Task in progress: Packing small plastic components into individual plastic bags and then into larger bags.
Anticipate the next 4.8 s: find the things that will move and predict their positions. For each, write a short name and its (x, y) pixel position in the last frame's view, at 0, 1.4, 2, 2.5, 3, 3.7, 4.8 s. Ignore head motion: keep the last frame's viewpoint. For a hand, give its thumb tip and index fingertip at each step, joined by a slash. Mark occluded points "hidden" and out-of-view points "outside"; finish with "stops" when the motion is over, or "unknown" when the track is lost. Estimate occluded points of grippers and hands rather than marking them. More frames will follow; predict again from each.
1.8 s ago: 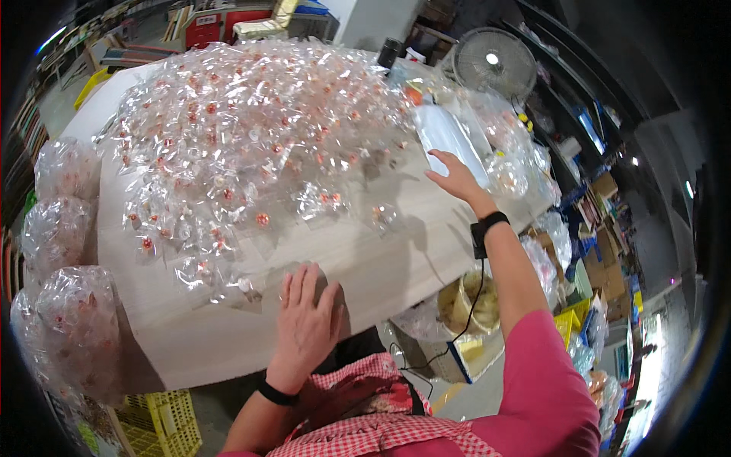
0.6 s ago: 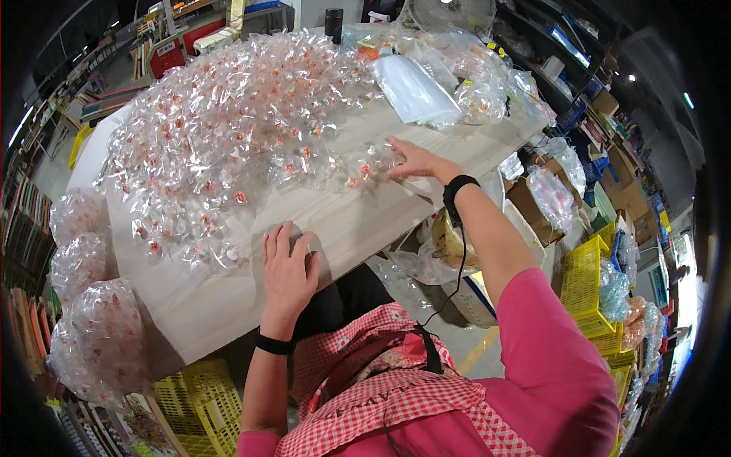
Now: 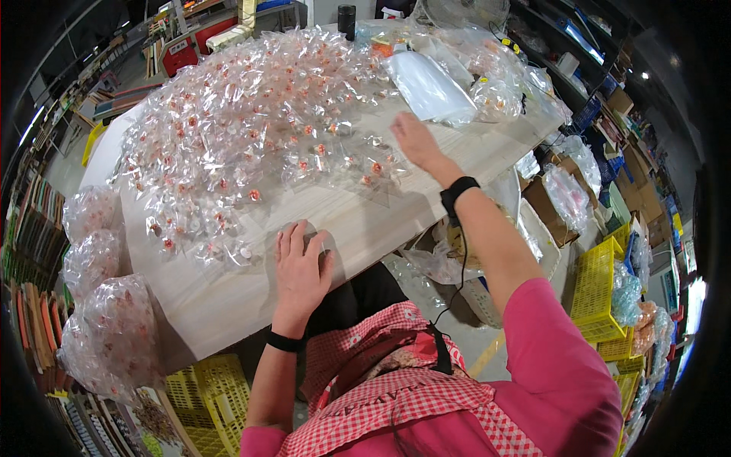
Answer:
bunch of small clear packets with orange and white parts: (372, 167) (309, 162) (350, 189) (345, 180) (352, 179) (359, 189) hidden
left hand: (327, 255)/(321, 235) (332, 253)/(326, 234) (331, 254)/(324, 234) (359, 238)/(344, 199) (333, 255)/(318, 228) (321, 252)/(308, 227) (327, 258)/(308, 229)
right hand: (388, 131)/(393, 127) (311, 180)/(307, 149) (371, 202)/(366, 174) (364, 164)/(349, 151) (354, 182)/(345, 168) (352, 205)/(352, 191) (304, 134)/(309, 109)

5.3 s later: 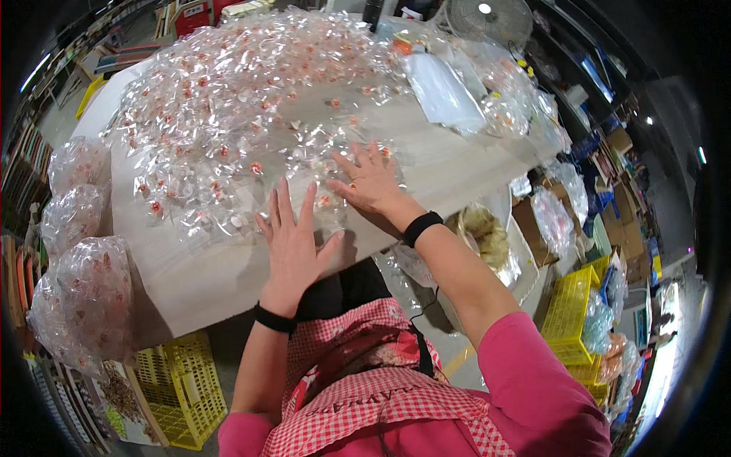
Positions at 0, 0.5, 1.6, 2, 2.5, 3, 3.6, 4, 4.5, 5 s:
bunch of small clear packets with orange and white parts: (343, 166) (353, 178) (368, 190) (355, 191) (479, 214) hidden hidden hidden hidden hidden
bunch of small clear packets with orange and white parts: hidden hidden hidden hidden (333, 219) (296, 213) (348, 204) (356, 196) (436, 206) hidden
left hand: (337, 234)/(312, 186) (356, 217)/(334, 164) (341, 218)/(334, 185) (335, 214)/(333, 184) (306, 219)/(296, 181) (277, 240)/(282, 210) (326, 233)/(329, 205) (328, 237)/(319, 207) stops
right hand: (332, 185)/(336, 156) (375, 183)/(363, 145) (378, 170)/(365, 154) (356, 195)/(353, 177) (472, 213)/(476, 207) (298, 221)/(293, 173) (379, 214)/(380, 173) (374, 186)/(373, 159) (432, 210)/(433, 195) (418, 154)/(414, 125)

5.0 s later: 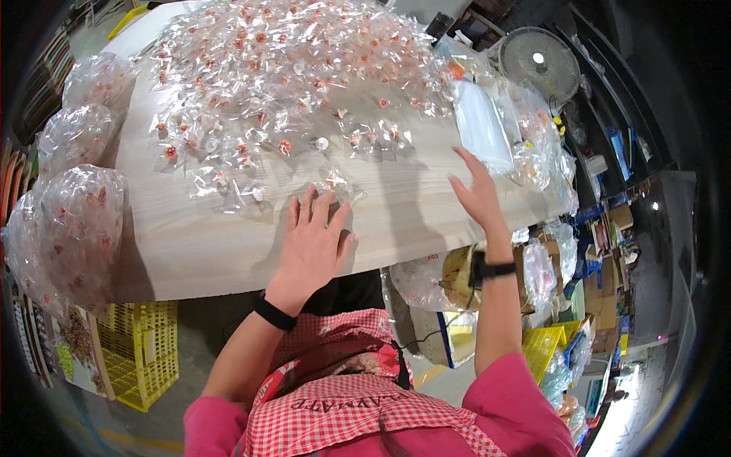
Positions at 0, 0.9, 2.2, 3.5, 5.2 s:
bunch of small clear packets with orange and white parts: hidden hidden (322, 164) (375, 191) (430, 178)
left hand: (347, 236)/(344, 205) (357, 241)/(354, 208) (260, 175)/(273, 102) (335, 211)/(337, 162) (351, 234)/(366, 200)
right hand: (453, 179)/(457, 151) (361, 115)/(359, 103) (334, 191)/(343, 139) (417, 172)/(419, 162) (413, 181)/(423, 175)

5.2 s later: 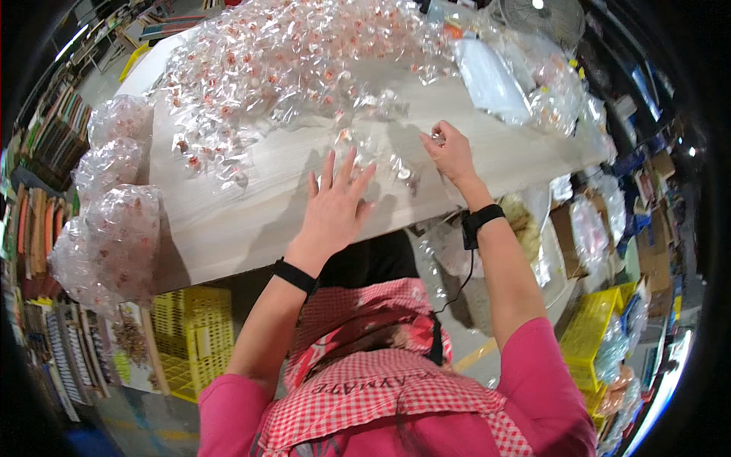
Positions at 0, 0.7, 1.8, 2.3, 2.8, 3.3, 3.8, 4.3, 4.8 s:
bunch of small clear packets with orange and white parts: (437, 138) (418, 110) hidden hidden hidden hidden hidden hidden hidden
bunch of small clear packets with orange and white parts: (371, 160) (367, 169) (355, 189) (352, 187) (327, 188) (502, 206) hidden hidden hidden
bunch of small clear packets with orange and white parts: hidden (228, 173) (228, 173) (228, 173) (228, 173) (227, 156) (347, 173) (341, 175) (353, 165)
left hand: (362, 202)/(369, 167) (359, 205)/(359, 181) (318, 208)/(315, 185) (329, 219)/(326, 203) (317, 220)/(325, 204) (245, 186)/(230, 139) (343, 212)/(340, 156) (338, 214)/(325, 175) (343, 203)/(342, 176)
right hand: (421, 143)/(430, 136) (410, 115)/(407, 107) (482, 187)/(485, 168) (376, 148)/(362, 132) (341, 211)/(332, 190) (490, 203)/(495, 193) (469, 193)/(468, 171) (376, 152)/(341, 137) (372, 169)/(356, 140)

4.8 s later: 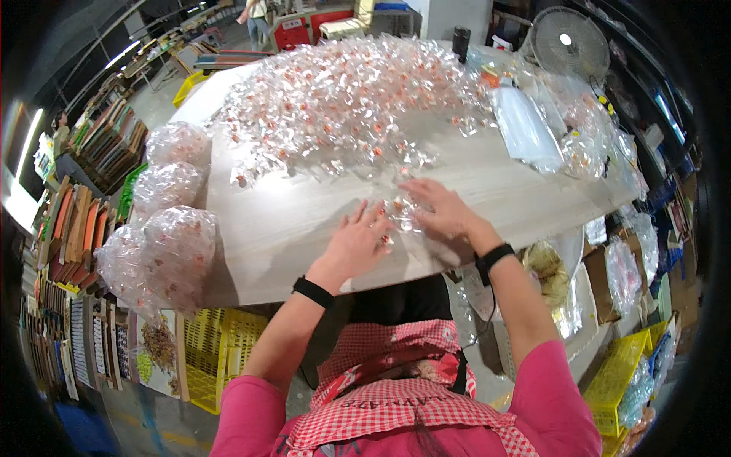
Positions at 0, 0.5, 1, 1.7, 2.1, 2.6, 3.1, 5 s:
bunch of small clear packets with orange and white parts: (400, 214) (419, 217) (500, 205) (545, 266) hidden hidden hidden hidden
bunch of small clear packets with orange and white parts: hidden (378, 227) (364, 237) (357, 232) (360, 234) (357, 236) (363, 242) hidden
left hand: (389, 248)/(390, 223) (382, 246)/(388, 231) (371, 260)/(377, 241) (363, 248)/(368, 231) (365, 250)/(369, 232) (365, 252)/(358, 224) (358, 251)/(355, 228) (379, 252)/(378, 242)
right hand: (417, 218)/(404, 191) (424, 229)/(415, 215) (498, 212)/(500, 198) (539, 273)/(544, 257) (425, 183)/(430, 139) (427, 192)/(417, 172) (372, 252)/(357, 219) (362, 165)/(360, 122)

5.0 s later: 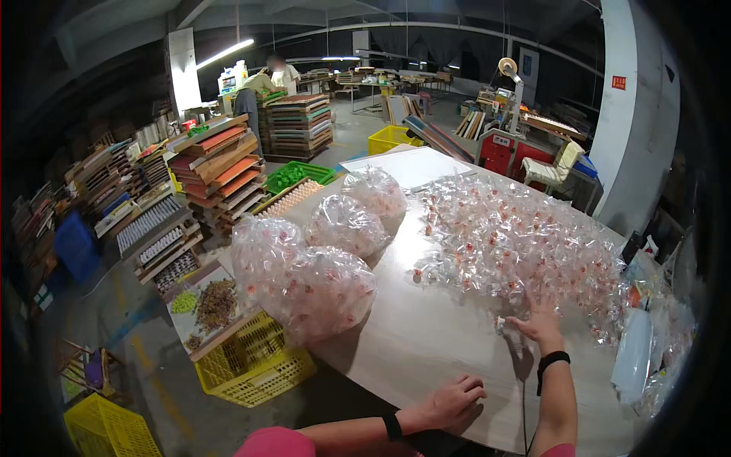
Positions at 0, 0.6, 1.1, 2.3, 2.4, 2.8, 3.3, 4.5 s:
bunch of small clear packets with orange and white parts: (520, 314) (515, 347) (518, 384) (468, 377) (469, 377) (468, 375) (474, 389) (442, 366)
left hand: (478, 402)/(484, 394) (479, 398)/(491, 371) (497, 425)/(519, 381) (473, 397)/(481, 378) (473, 398)/(481, 378) (473, 398)/(481, 380) (473, 399)/(490, 370) (426, 364)/(445, 347)
right hand: (510, 321)/(530, 284) (506, 360)/(516, 337) (503, 410)/(513, 383) (543, 409)/(547, 392) (548, 408)/(554, 393) (563, 400)/(568, 388) (540, 410)/(543, 404) (436, 381)/(447, 363)

